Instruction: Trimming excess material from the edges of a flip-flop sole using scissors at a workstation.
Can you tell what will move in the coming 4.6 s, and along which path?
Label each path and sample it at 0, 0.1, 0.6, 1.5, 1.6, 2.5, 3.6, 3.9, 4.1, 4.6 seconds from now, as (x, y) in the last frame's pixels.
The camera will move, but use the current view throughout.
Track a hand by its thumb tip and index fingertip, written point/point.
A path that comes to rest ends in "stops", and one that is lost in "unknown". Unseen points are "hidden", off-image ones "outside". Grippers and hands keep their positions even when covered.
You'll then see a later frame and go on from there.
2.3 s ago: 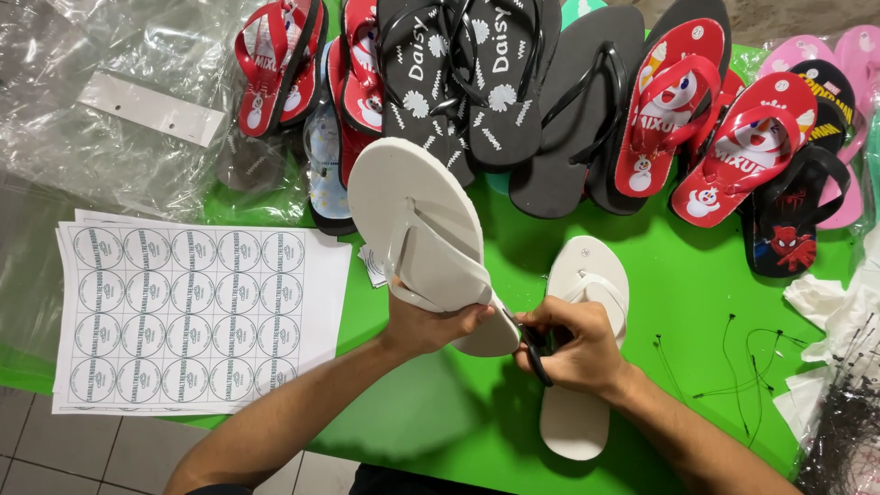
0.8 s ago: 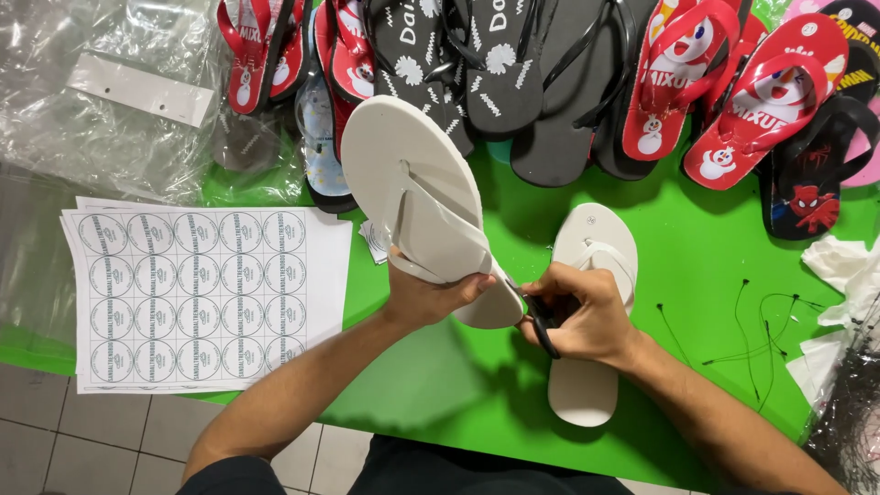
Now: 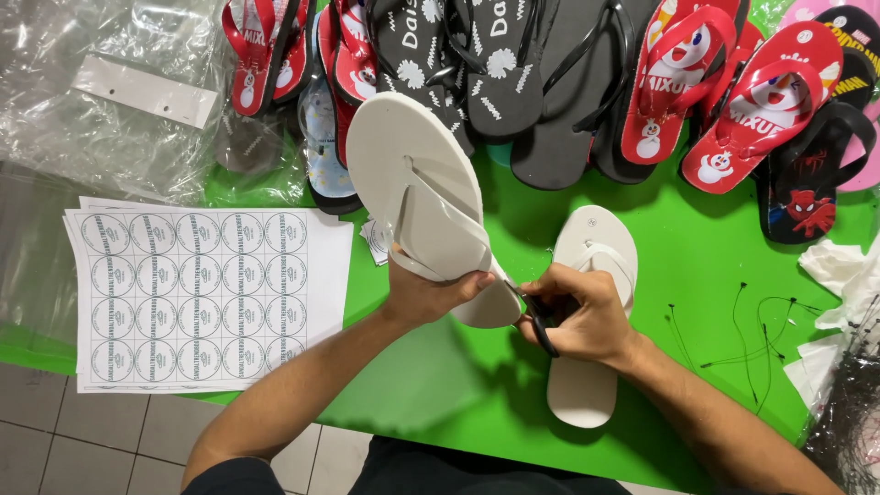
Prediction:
right hand: (517, 319)/(525, 296) (517, 319)/(526, 297) (519, 315)/(528, 294) (525, 300)/(538, 289) (520, 312)/(532, 293) (516, 319)/(529, 301) (518, 314)/(531, 296) (516, 318)/(531, 300) (520, 311)/(533, 296) (518, 320)/(530, 297)

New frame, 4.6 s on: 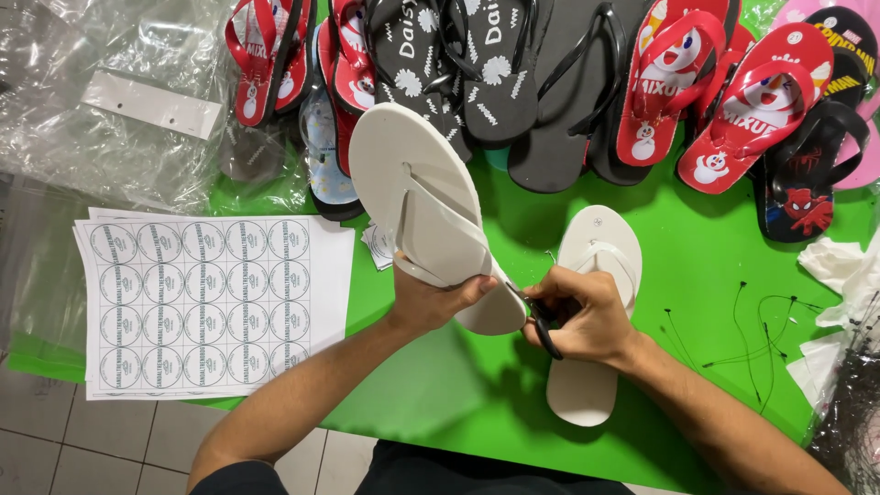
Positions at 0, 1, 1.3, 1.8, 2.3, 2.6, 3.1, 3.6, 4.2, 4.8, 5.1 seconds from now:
left hand: (495, 281)/(471, 262) (494, 279)/(471, 262) (490, 271)/(469, 257) (491, 279)/(469, 262) (493, 286)/(472, 264) (488, 273)/(470, 257) (492, 282)/(472, 263) (493, 284)/(475, 265) (491, 280)/(473, 261) (495, 282)/(477, 263) (500, 296)/(485, 277)
right hand: (519, 322)/(529, 299) (520, 313)/(534, 298) (517, 318)/(530, 299) (524, 305)/(540, 291) (521, 315)/(533, 300) (520, 314)/(533, 295) (518, 318)/(531, 299) (519, 322)/(531, 301) (517, 319)/(532, 301) (523, 314)/(534, 299) (517, 322)/(532, 303)

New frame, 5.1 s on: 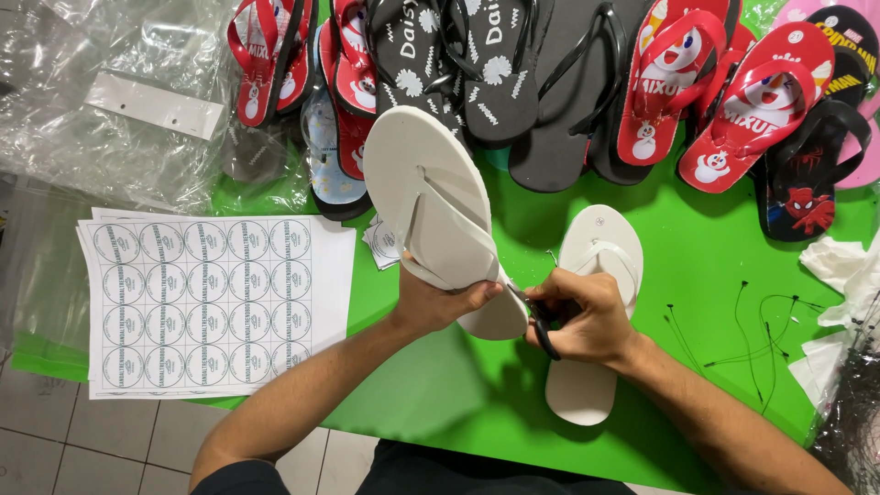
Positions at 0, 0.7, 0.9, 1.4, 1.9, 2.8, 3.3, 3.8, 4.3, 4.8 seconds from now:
left hand: (500, 294)/(485, 276) (487, 274)/(468, 254) (490, 279)/(467, 257) (490, 285)/(476, 260) (488, 282)/(477, 262) (488, 275)/(483, 244) (481, 272)/(476, 245) (482, 277)/(477, 253) (486, 283)/(481, 262) (485, 277)/(471, 254)
right hand: (517, 321)/(532, 302) (518, 315)/(530, 291) (521, 311)/(530, 290) (526, 304)/(529, 298) (527, 306)/(533, 296) (533, 302)/(534, 296) (523, 306)/(530, 300) (522, 304)/(534, 298) (521, 311)/(533, 305) (520, 315)/(532, 302)

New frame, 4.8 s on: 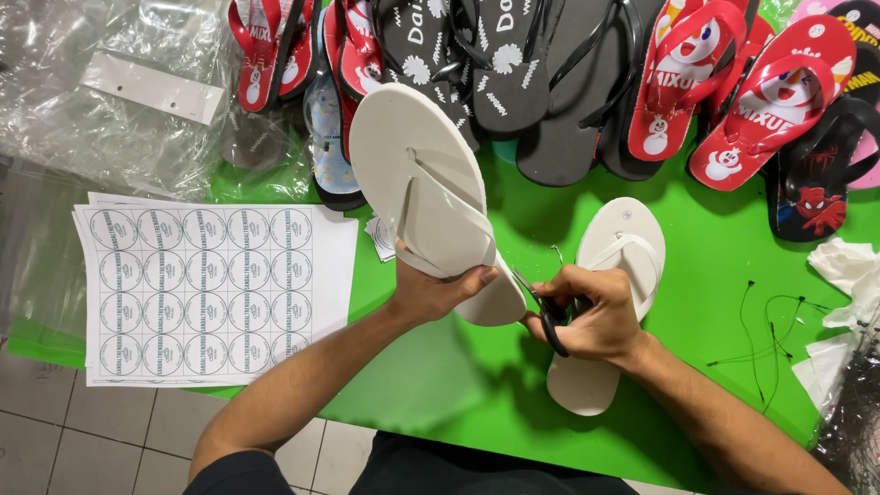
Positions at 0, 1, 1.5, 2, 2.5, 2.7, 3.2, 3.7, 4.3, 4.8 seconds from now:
white flip-flop: (435, 206) (436, 211) (435, 208) (439, 206) (447, 212) (481, 239) (486, 240) (493, 246) (513, 285) (507, 283)
black-handled scissors: (543, 308) (540, 309) (543, 300) (540, 303) (548, 299) (565, 284) (556, 287) (544, 299) (559, 317) (561, 307)
left hand: (491, 271)/(478, 247) (493, 278)/(482, 255) (491, 274)/(480, 250) (489, 270)/(481, 246) (487, 280)/(484, 245) (491, 312)/(500, 266) (476, 309)/(489, 253) (486, 319)/(495, 260) (499, 359)/(515, 324) (464, 350)/(500, 307)
right hand: (526, 310)/(538, 297) (524, 313)/(536, 298) (528, 302)/(537, 290) (527, 305)/(534, 292) (531, 293)/(544, 291) (544, 282)/(562, 268) (524, 292)/(557, 274) (520, 307)/(557, 312) (525, 316)/(555, 324) (537, 307)/(558, 301)

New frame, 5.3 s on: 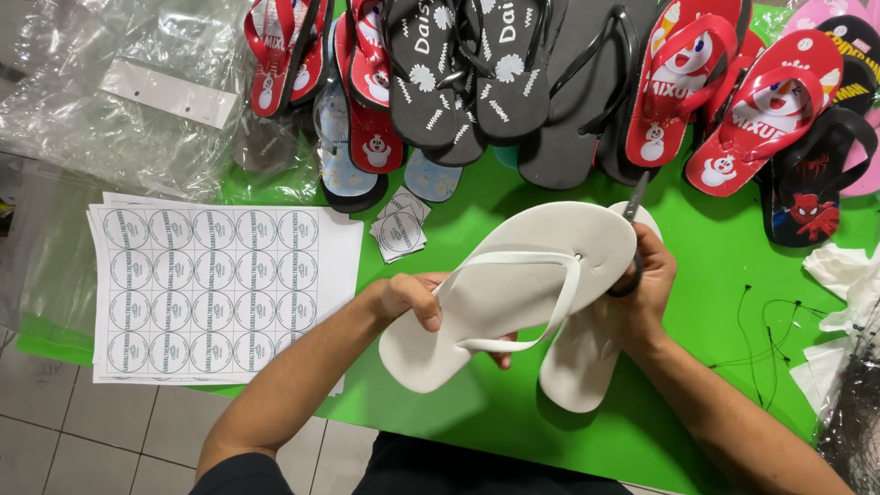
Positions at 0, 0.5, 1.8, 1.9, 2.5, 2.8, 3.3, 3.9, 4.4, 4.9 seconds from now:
white flip-flop: (509, 289) (474, 241) (423, 233) (423, 233) (422, 233) (423, 230) (426, 234) (425, 230) stops
black-handled scissors: (630, 237) (636, 248) (561, 307) (557, 308) (556, 315) (561, 314) (555, 319) (563, 312) (555, 317) (553, 314)
left hand: (445, 340)/(512, 322) (442, 254)/(517, 283) (472, 272)/(481, 259) (471, 272)/(480, 260) (471, 271)/(480, 261) (471, 269)/(480, 257) (476, 274)/(486, 267) (472, 268)/(483, 256) stops
right hand: (609, 239)/(614, 236) (605, 250)/(628, 232) (527, 325)/(548, 286) (524, 324)/(546, 284) (536, 313)/(552, 298) (533, 331)/(554, 301) (524, 331)/(547, 297) (535, 321)/(559, 302) (527, 323)/(547, 303) (531, 318)/(550, 301)

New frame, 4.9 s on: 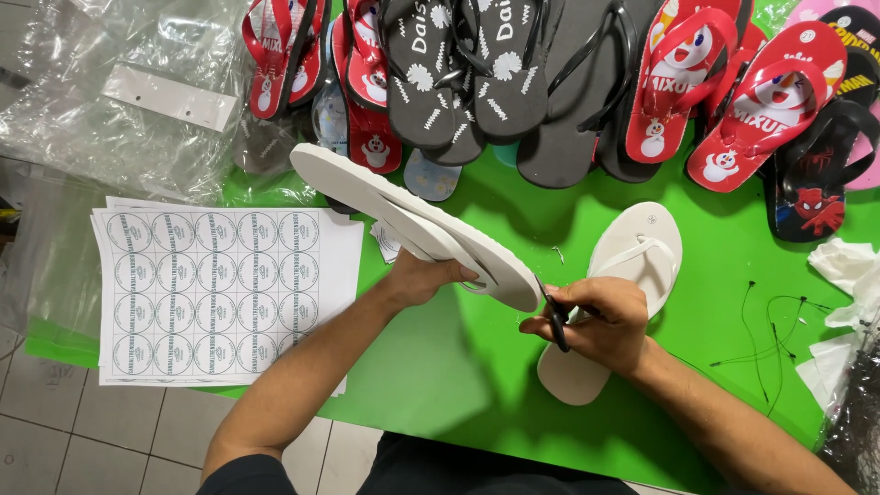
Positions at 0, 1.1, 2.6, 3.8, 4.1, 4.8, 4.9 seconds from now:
right hand: (531, 317)/(550, 299) (533, 319)/(554, 301) (526, 329)/(548, 303) (533, 333)/(555, 304) (529, 335)/(552, 300) (532, 329)/(552, 299) (530, 336)/(553, 301)

